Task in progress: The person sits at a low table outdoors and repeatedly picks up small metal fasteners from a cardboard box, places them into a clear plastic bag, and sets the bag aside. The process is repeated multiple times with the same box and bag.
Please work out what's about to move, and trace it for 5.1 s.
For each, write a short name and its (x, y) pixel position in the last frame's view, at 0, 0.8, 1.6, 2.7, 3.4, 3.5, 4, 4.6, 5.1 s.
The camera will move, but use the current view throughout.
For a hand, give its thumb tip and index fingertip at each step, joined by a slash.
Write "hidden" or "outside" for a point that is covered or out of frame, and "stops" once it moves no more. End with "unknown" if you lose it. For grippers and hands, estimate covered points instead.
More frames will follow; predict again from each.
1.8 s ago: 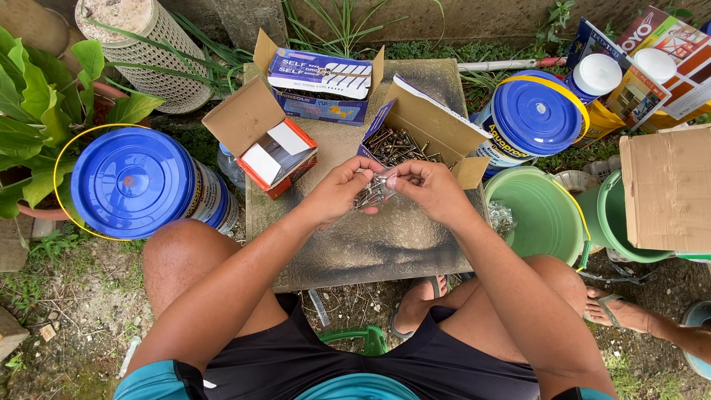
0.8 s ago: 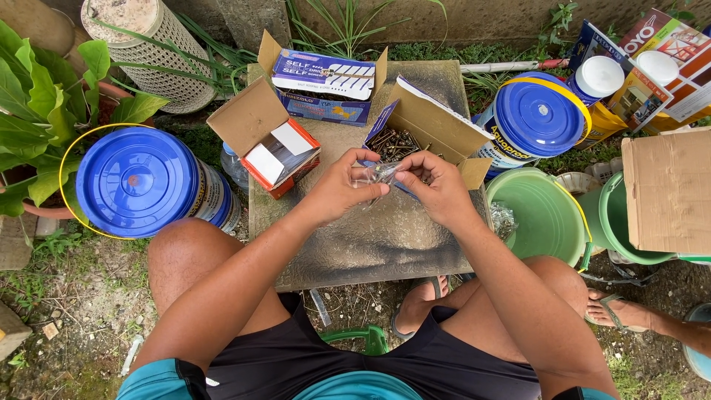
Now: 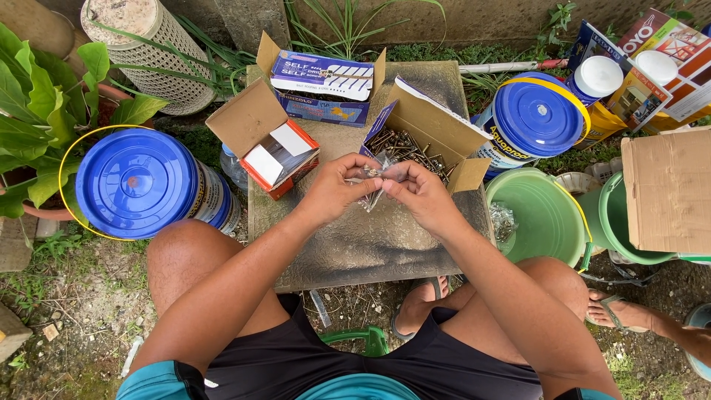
small clear plastic bag of screws: (373, 186) (380, 179) (381, 179) (387, 192) (393, 203) stops
left hand: (377, 183)/(376, 164) (372, 181)/(373, 162) (377, 175)/(371, 172) (382, 175)/(380, 169) (381, 180)/(385, 168) (382, 179)/(386, 169) (387, 180)/(387, 169) (384, 187)/(388, 176) (383, 183)/(391, 176)
right hand: (384, 183)/(387, 173) (377, 193)/(382, 175) (379, 185)/(381, 173) (394, 186)/(393, 180) (412, 181)/(403, 176) (411, 179)/(402, 170) (404, 183)/(400, 175) (405, 184)/(401, 177) (415, 189)/(402, 182)

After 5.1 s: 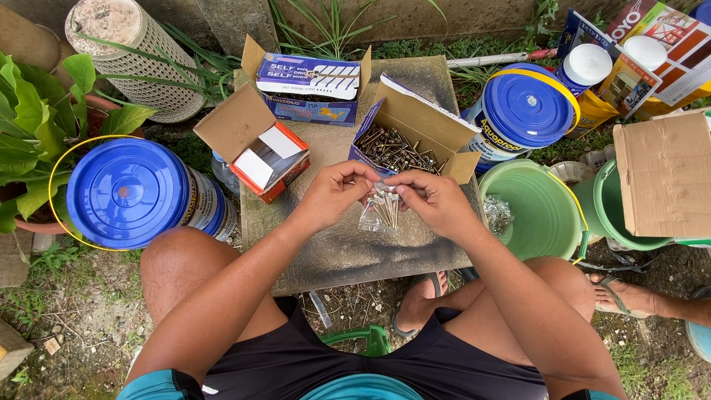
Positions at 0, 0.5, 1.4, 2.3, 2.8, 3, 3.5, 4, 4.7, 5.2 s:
small clear plastic bag of screws: (380, 207) (380, 200) (519, 143) hidden hidden hidden hidden hidden hidden hidden
small clear zip bag: hidden hidden hidden hidden hidden hidden hidden hidden (306, 134) (371, 167)
left hand: (371, 183)/(378, 175) (375, 185)/(379, 166) (367, 169)/(375, 165) (277, 126)/(283, 125) (283, 173)/(280, 172) (284, 174)/(278, 169) (277, 172)/(275, 170) (287, 172)/(291, 164) (299, 135)/(298, 136) (356, 163)/(369, 164)
right hand: (402, 187)/(389, 180) (402, 186)/(390, 181) (540, 129)/(530, 120) (581, 123)/(572, 118) (434, 157)/(425, 151) (428, 165)/(420, 158) (430, 166)/(429, 170) (428, 166)/(426, 171) (422, 162)/(424, 161) (439, 150)/(433, 150)

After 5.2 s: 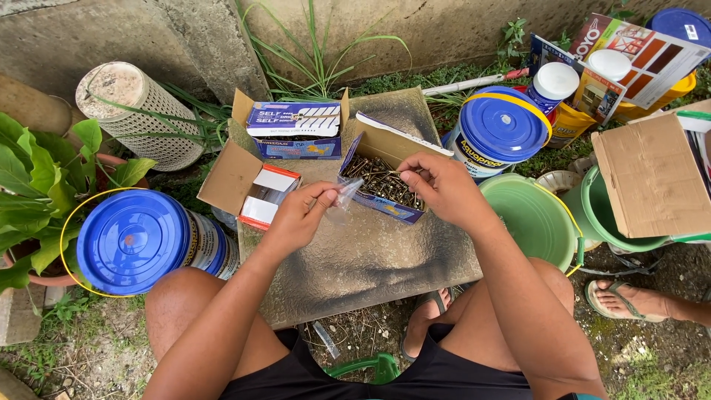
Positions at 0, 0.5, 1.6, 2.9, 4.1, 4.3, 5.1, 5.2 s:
small clear zip bag: (345, 193) (360, 209) (360, 213) (285, 163) (332, 190) stops
left hand: (332, 191)/(345, 190) (349, 204)/(360, 206) (355, 208)/(360, 204) (278, 157)/(285, 158) (324, 182)/(332, 183) stops
right hand: (406, 172)/(402, 172) (378, 191)/(372, 192) (375, 202)/(375, 191) (337, 210)/(335, 199) (412, 185)/(415, 193) (418, 190)/(421, 199) (408, 183)/(409, 184) (406, 180)/(405, 182)

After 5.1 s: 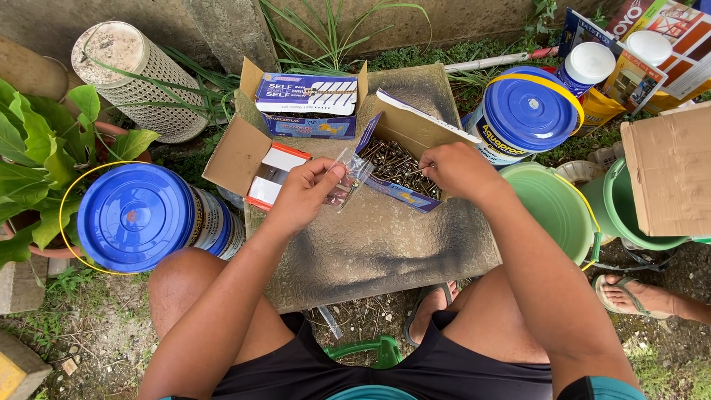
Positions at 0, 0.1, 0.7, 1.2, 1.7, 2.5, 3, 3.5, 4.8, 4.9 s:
small clear zip bag: (348, 178) (347, 177) (359, 182) (362, 189) stops
small bunch of metal screws: (423, 169) (421, 165) (403, 153) (392, 165) (378, 177) (366, 180) hidden hidden hidden hidden
left hand: (338, 169)/(346, 170) (336, 167)/(343, 169) (348, 176)/(355, 177) (357, 180)/(365, 180) (358, 181)/(367, 182) (354, 181)/(361, 184) (352, 177)/(362, 178) (356, 176)/(368, 177) stops
right hand: (425, 171)/(426, 172) (424, 168)/(422, 170) (403, 171)/(402, 130) (397, 163)/(397, 145) (376, 185)/(377, 172) (370, 187)/(375, 183) (372, 193)/(372, 178) (375, 196)/(377, 178) (376, 189)/(378, 186) (378, 187)/(379, 183)

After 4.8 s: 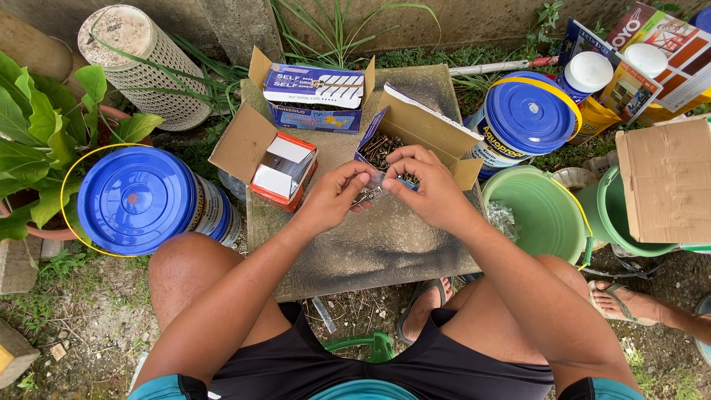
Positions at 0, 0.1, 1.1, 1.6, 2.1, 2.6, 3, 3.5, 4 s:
small clear zip bag: (368, 190) (369, 188) (365, 191) (356, 176) (355, 175) (357, 173) (366, 180) (365, 184) (369, 187)
few long metal screws: hidden hidden hidden hidden hidden (421, 148) (422, 150) (410, 167) (391, 185)
left hand: (366, 173)/(378, 173) (366, 173)/(376, 172) (367, 174)/(376, 173) (348, 161)/(357, 160) (345, 162)/(355, 164) (347, 161)/(355, 160) (361, 167)/(370, 166) (360, 173)/(370, 172) (362, 176)/(374, 178)
right hand: (385, 187)/(387, 183) (387, 184)/(388, 181) (382, 196)/(382, 192) (411, 167)/(410, 163) (398, 173)/(395, 169) (422, 163)/(415, 155) (418, 160)/(420, 146) (417, 179)/(411, 163) (413, 175)/(407, 172)

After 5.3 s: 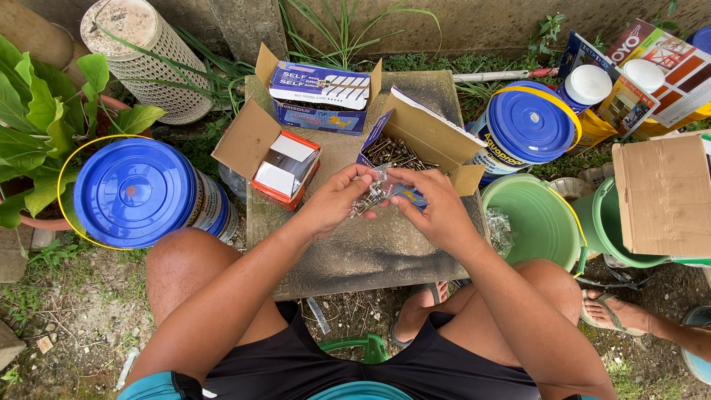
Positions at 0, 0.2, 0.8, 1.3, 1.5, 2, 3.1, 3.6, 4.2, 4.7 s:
small clear zip bag: (372, 191) (374, 190) (380, 195) (371, 180) (367, 176) (366, 176) (375, 188) (371, 190) (378, 190) (369, 178)
metal screw: hidden hidden hidden hidden hidden (426, 159) (390, 182) hidden hidden hidden
left hand: (370, 176)/(381, 175) (373, 177)/(380, 174) (379, 185)/(384, 182) (360, 168)/(368, 169) (356, 166)/(365, 166) (353, 164)/(363, 165) (365, 176)/(379, 175) (364, 175)/(377, 172) (374, 188)/(381, 175) (360, 167)/(368, 167)
right hand: (394, 200)/(390, 172) (393, 197)/(397, 174) (391, 200)/(392, 194) (424, 163)/(419, 158) (424, 180)/(424, 179) (424, 161)/(422, 157) (392, 179)/(396, 176) (383, 199)/(379, 180) (400, 184)/(396, 184) (411, 175)/(409, 165)

